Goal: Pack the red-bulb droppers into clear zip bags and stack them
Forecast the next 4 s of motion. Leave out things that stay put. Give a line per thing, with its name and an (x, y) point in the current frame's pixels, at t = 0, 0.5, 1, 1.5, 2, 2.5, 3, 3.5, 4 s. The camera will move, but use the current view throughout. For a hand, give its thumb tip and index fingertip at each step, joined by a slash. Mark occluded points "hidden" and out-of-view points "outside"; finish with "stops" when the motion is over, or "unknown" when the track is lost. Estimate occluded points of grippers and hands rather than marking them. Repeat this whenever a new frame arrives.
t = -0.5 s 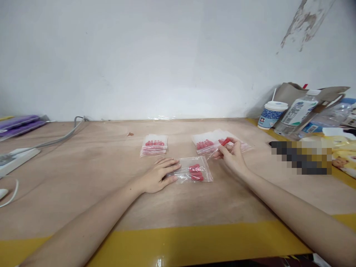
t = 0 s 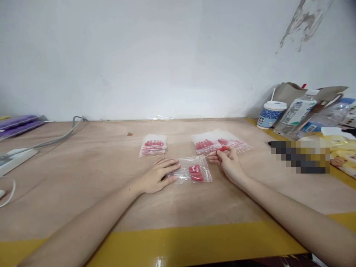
red-bulb dropper: (218, 151) (204, 163) (192, 163) hidden hidden hidden hidden hidden hidden
clear zip bag of red droppers: (191, 170) (191, 169) (190, 169) (190, 169) (202, 152) (214, 140) (217, 137) stops
stack of bagged red droppers: (154, 145) (154, 145) (154, 145) (154, 145) (154, 145) (168, 143) (195, 143) (192, 144) (191, 142)
left hand: (176, 178)/(182, 166) (176, 178)/(183, 163) (177, 178)/(183, 164) (176, 178)/(183, 164) (166, 157)/(164, 145) (174, 153)/(171, 139) (191, 148)/(196, 141) (184, 140)/(184, 134) (160, 156)/(161, 146)
right hand: (216, 150)/(223, 149) (205, 167)/(206, 164) (201, 163)/(196, 162) (203, 157)/(202, 158) (213, 143)/(215, 146) (226, 140)/(238, 135) (212, 148)/(210, 146) (192, 154)/(190, 150) (189, 150)/(182, 149)

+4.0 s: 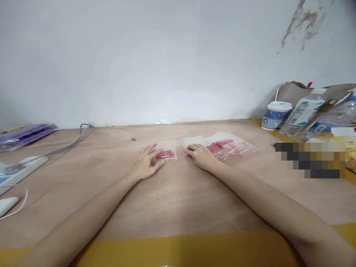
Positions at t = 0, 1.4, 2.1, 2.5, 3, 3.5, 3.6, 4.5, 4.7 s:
clear zip bag of red droppers: (166, 152) (171, 155) (174, 152) (173, 153) (171, 154) (159, 153) (146, 153) (131, 156) (131, 156)
left hand: (163, 161)/(164, 151) (178, 163)/(181, 159) (181, 159)/(182, 159) (167, 162)/(170, 162) (166, 166)/(166, 159) (167, 162)/(167, 154) (154, 162)/(155, 155) (171, 165)/(175, 155) (169, 164)/(175, 157)
right hand: (192, 154)/(186, 153) (184, 158)/(186, 161) (184, 159)/(182, 161) (184, 160)/(183, 162) (185, 161)/(182, 161) (194, 155)/(192, 147) (195, 154)/(190, 148) (193, 157)/(186, 148) (189, 159)/(185, 155)

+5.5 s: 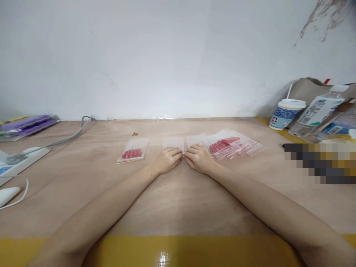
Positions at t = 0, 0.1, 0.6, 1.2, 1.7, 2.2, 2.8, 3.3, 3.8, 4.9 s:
clear zip bag of red droppers: (174, 148) (174, 147) (174, 148) (174, 149) (158, 138) (143, 148) stops
clear zip bag of red droppers: (196, 144) (196, 144) (196, 144) (196, 144) (194, 147) (180, 150) stops
left hand: (181, 156)/(183, 157) (182, 156)/(183, 157) (173, 157)/(174, 157) (165, 158)/(166, 153) (155, 139)/(160, 137) (149, 157)/(152, 153) (177, 160)/(181, 157) (182, 161)/(183, 155) (192, 155)/(191, 158) (178, 160)/(180, 151)
right hand: (184, 156)/(185, 158) (184, 156)/(185, 157) (186, 156)/(189, 160) (187, 157)/(186, 157) (185, 161)/(184, 150) (177, 166)/(177, 149) (197, 158)/(190, 156) (196, 154)/(195, 157) (195, 156)/(195, 158) (201, 158)/(200, 145)

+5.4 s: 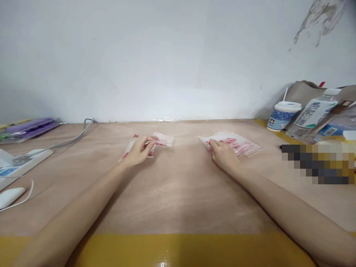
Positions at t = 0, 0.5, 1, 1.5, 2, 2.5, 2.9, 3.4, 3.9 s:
clear zip bag of red droppers: (225, 139) (225, 139) (225, 139) (225, 139) (225, 139) (225, 139) (225, 139) (225, 139) (212, 142)
clear zip bag of red droppers: (161, 141) (146, 149) stops
clear zip bag of red droppers: (212, 146) (185, 150) (184, 151) (183, 152) (183, 151) (184, 150) (182, 152) stops
left hand: (155, 143)/(155, 144) (144, 157)/(145, 152) (182, 165)/(187, 157) (180, 163)/(184, 158) (192, 159)/(193, 160) (184, 158)/(184, 159) (175, 158)/(171, 161) (175, 161)/(168, 162) (183, 167)/(186, 154)
right hand: (214, 148)/(209, 143) (179, 159)/(176, 153) (193, 163)/(186, 156) (196, 159)/(197, 160) (194, 158)/(195, 160) (196, 158)/(197, 160) (195, 158)/(197, 161) (195, 158)/(197, 161) (208, 148)/(210, 139)

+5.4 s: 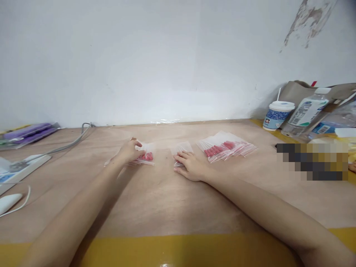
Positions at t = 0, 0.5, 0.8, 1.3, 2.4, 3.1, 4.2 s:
clear zip bag of red droppers: (183, 154) (181, 152) (180, 152) (181, 152) (181, 153) (165, 151) (146, 151)
clear zip bag of red droppers: (211, 150) (211, 150) (211, 150) (211, 150) (211, 150) (207, 150) (186, 153)
left hand: (146, 152)/(143, 147) (177, 165)/(182, 161) (174, 162)/(179, 161) (185, 163)/(187, 159) (170, 161)/(170, 162) (161, 150)/(158, 153) (185, 167)/(191, 161)
right hand: (176, 170)/(174, 156) (199, 162)/(188, 156) (196, 161)/(192, 161) (193, 159)/(194, 162) (194, 160)/(194, 163) (200, 159)/(203, 153) (200, 160)/(199, 161)

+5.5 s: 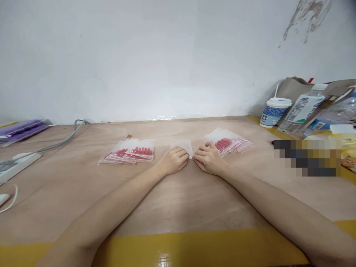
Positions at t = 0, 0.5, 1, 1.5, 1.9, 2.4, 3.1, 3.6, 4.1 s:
clear zip bag of red droppers: (181, 150) (180, 151) (179, 149) (151, 149) (146, 151) stops
clear zip bag of red droppers: hidden hidden (217, 143) (196, 147) (187, 149) (188, 149) (188, 151) (186, 149) (183, 150)
left hand: (189, 158)/(188, 159) (170, 158)/(170, 160) (170, 151)/(171, 150) (146, 154)/(149, 152) (139, 161)/(144, 153) (186, 165)/(189, 151) (188, 160)/(184, 146) (185, 158)/(188, 153) (189, 160)/(191, 160)
right hand: (194, 157)/(195, 160) (195, 157)/(196, 160) (201, 151)/(211, 140) (187, 160)/(189, 150) (187, 164)/(187, 151) (201, 158)/(194, 154) (202, 154)/(202, 157) (201, 155)/(201, 157) (195, 159)/(196, 160)

